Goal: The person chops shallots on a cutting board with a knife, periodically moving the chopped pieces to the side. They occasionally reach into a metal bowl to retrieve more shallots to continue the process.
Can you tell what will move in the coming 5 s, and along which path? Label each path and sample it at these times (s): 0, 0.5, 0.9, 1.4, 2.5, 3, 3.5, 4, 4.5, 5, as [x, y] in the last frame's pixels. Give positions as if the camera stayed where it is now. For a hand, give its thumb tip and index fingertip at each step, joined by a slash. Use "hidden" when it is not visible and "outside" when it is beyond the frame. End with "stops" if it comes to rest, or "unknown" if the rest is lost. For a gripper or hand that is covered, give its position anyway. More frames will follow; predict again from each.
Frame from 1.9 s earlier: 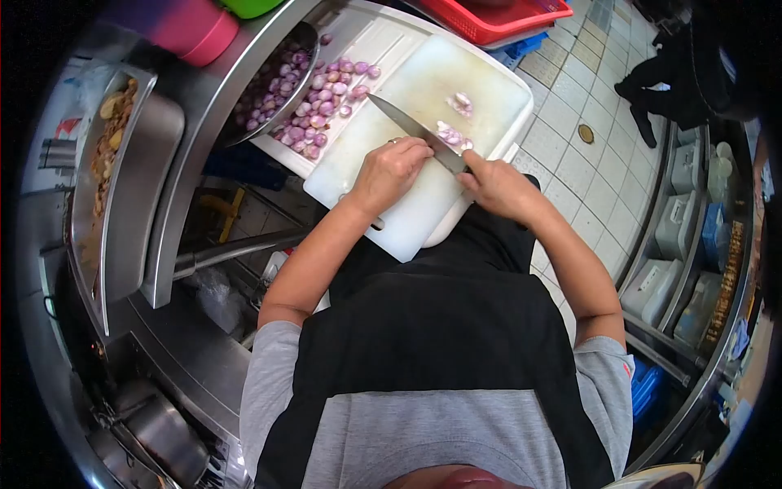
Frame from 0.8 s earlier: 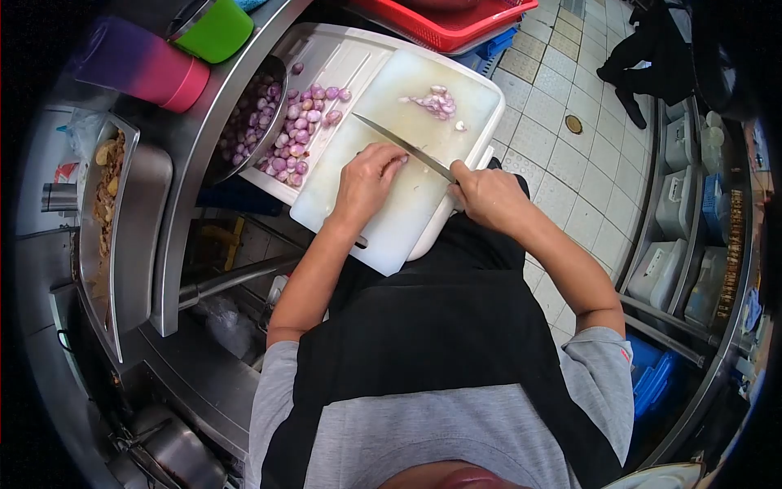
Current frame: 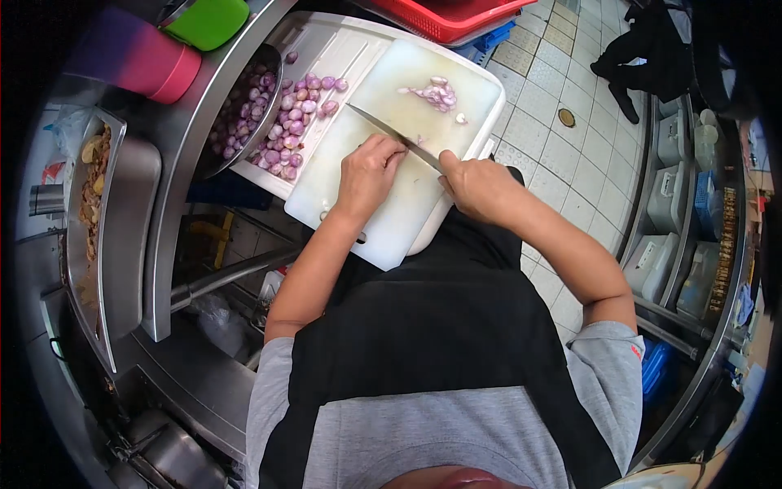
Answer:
kitchen knife: [408, 143] [403, 142] [408, 143] [411, 141] [406, 142] [405, 142] [407, 146] [405, 119] [434, 159] [446, 141]
peeled purple shallot: [402, 149] [399, 150] [399, 150] [400, 151] [401, 153] [401, 153] [401, 154] [417, 148] [423, 143] hidden
peeled purple shallot: hidden hidden hidden hidden hidden hidden hidden hidden [330, 104] [380, 173]
left hand: [399, 154]/[401, 148] [397, 155]/[398, 148] [398, 156]/[397, 150] [396, 151]/[394, 144] [393, 153]/[395, 149] [394, 153]/[393, 150] [395, 154]/[393, 150] [403, 152]/[398, 141] [323, 113]/[331, 108] [384, 172]/[388, 164]
right hand: [445, 182]/[458, 171] [439, 176]/[452, 166] [443, 179]/[456, 167] [444, 175]/[454, 166] [434, 176]/[447, 166] [436, 175]/[450, 164] [439, 183]/[453, 172] [431, 156]/[443, 145] [477, 190]/[479, 180] [467, 166]/[474, 151]

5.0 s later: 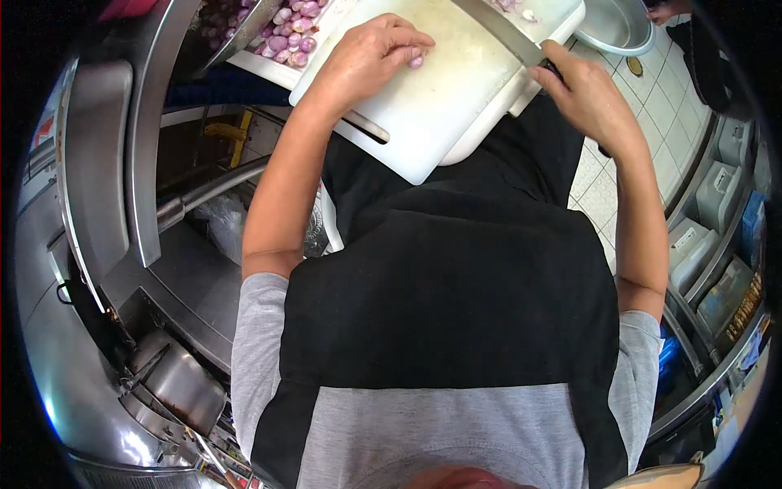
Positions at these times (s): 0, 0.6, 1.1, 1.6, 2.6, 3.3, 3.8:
kitchen knife: [508, 34] [446, 60] [435, 59] [429, 54] [445, 49] [434, 50] [450, 26]
peeled purple shallot: [415, 60] [429, 61] [427, 63] [425, 61] [433, 54] [426, 57] [445, 44]
left hand: [420, 59]/[427, 50] [423, 72]/[428, 62] [420, 72]/[425, 62] [417, 72]/[422, 63] [427, 60]/[425, 53] [418, 68]/[421, 62] [381, 35]/[386, 27]
right hand: [534, 70]/[544, 56] [493, 108]/[510, 97] [481, 109]/[495, 97] [478, 102]/[494, 91] [488, 99]/[506, 89] [494, 107]/[497, 95] [495, 86]/[514, 78]

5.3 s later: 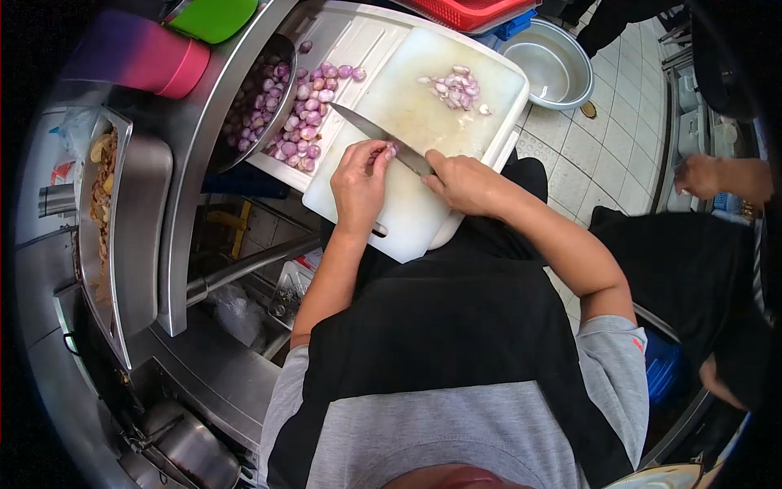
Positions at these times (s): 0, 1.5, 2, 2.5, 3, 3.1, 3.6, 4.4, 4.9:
kitchen knife: [395, 145] [393, 148] [396, 154] [400, 144] [405, 152] [397, 147] [397, 148] [400, 155] [423, 128]
peeled purple shallot: [390, 149] [394, 160] [390, 156] [390, 152] [398, 158] [398, 157] [397, 156] [397, 154] [407, 148]
left hand: [388, 152]/[383, 145] [389, 167]/[389, 161] [389, 167]/[388, 161] [393, 160]/[389, 153] [392, 162]/[393, 158] [391, 163]/[393, 159] [389, 164]/[390, 162] [390, 166]/[388, 163] [374, 160]/[374, 152]
right hand: [425, 179]/[437, 168] [434, 183]/[445, 169] [437, 189]/[450, 175] [439, 181]/[451, 168] [446, 190]/[458, 176] [439, 187]/[451, 176] [434, 182]/[449, 170] [436, 194]/[451, 181] [460, 168]/[476, 158]

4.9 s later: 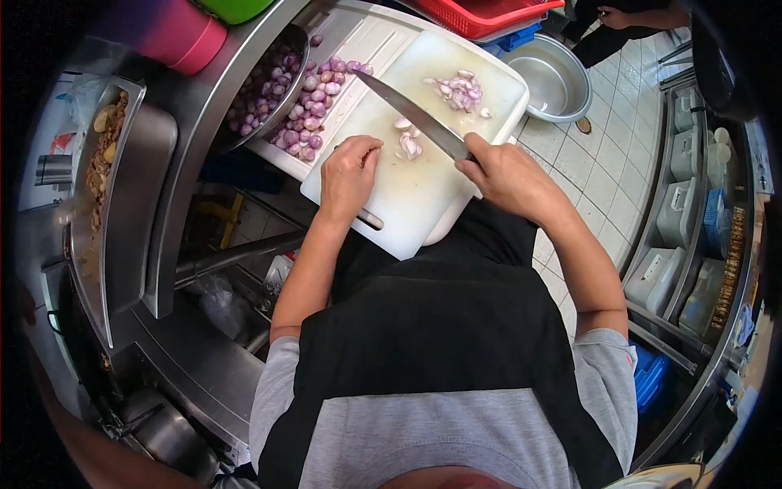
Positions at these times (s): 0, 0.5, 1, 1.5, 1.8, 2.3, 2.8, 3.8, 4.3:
kitchen knife: [428, 123] [457, 138] [458, 114] [431, 140] [425, 135] [424, 137] [412, 132] [424, 126] [424, 139]
peeled purple shallot: [408, 144] [408, 144] [462, 97] [458, 97] hidden hidden hidden hidden hidden
peeled purple shallot: hidden [397, 118] [407, 146] [409, 147] stops
left hand: [376, 153]/[377, 145] [399, 122]/[398, 108] [410, 151]/[408, 143] [408, 155]/[414, 143] [409, 149]/[409, 141] [408, 148]/[409, 140] [408, 146]/[407, 140] [407, 145]/[405, 138] [409, 147]/[410, 144]
right hand: [461, 164]/[476, 156] [485, 185]/[499, 180] [484, 151]/[491, 146] [464, 180]/[476, 170] [464, 173]/[472, 163] [457, 176]/[470, 164] [444, 173]/[458, 163] [453, 160]/[462, 150] [456, 178]/[469, 165]

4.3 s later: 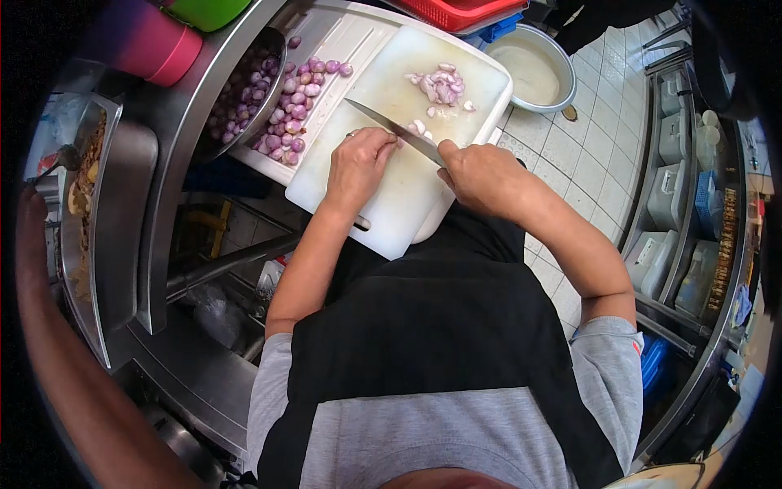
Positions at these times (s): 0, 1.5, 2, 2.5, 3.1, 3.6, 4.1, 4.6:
kitchen knife: [407, 136] [403, 139] [410, 121] [435, 114] [412, 128] stops
peeled purple shallot: [397, 142] [397, 141] [406, 140] [440, 95] [449, 96] hidden hidden hidden
peeled purple shallot: [346, 70] [346, 70] [346, 70] [359, 59] [397, 139] stops
left hand: [392, 144]/[393, 142] [390, 145]/[387, 143] [359, 117]/[361, 111] [355, 67]/[360, 56] [395, 142]/[394, 132] stops
right hand: [442, 174]/[455, 160] [437, 177]/[451, 166] [443, 157]/[456, 149] [470, 145]/[475, 138] [447, 164]/[458, 151] [436, 158]/[449, 149] [437, 158]/[452, 147] [440, 159]/[455, 152]

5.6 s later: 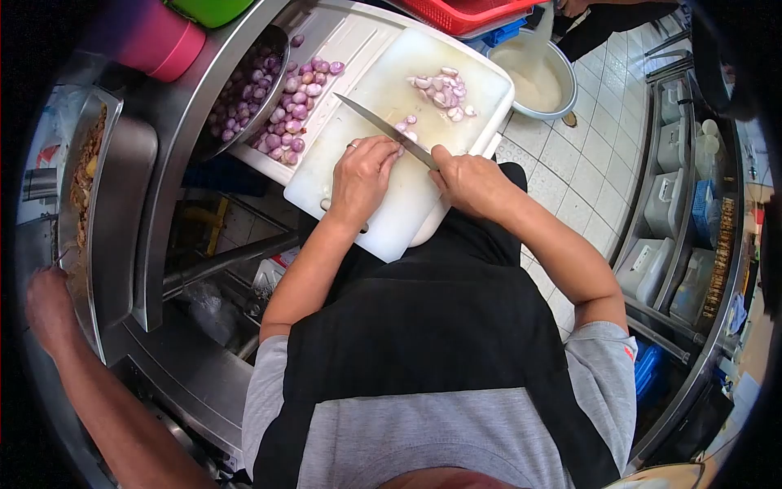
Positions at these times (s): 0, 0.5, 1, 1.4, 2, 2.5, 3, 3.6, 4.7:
kitchen knife: [398, 136] [400, 137] [411, 131] [409, 140] [399, 136] [398, 135] [403, 135] [407, 139] [416, 139]
peeled purple shallot: [398, 148] [398, 150] [404, 142] [402, 142] [400, 144] [398, 145] [398, 144] [399, 144] [412, 130]
left hand: [393, 155]/[395, 148] [392, 155]/[393, 149] [399, 144]/[400, 137] [398, 153]/[399, 144] [395, 153]/[397, 147] [394, 154]/[394, 149] [394, 152]/[394, 149] [395, 153]/[393, 150] [321, 105]/[326, 94]
right hand: [434, 175]/[448, 165] [435, 171]/[448, 159] [442, 166]/[450, 160] [446, 180]/[458, 167] [433, 174]/[444, 163] [436, 174]/[448, 161] [437, 169]/[450, 157] [441, 173]/[456, 161] [458, 176]/[468, 165]

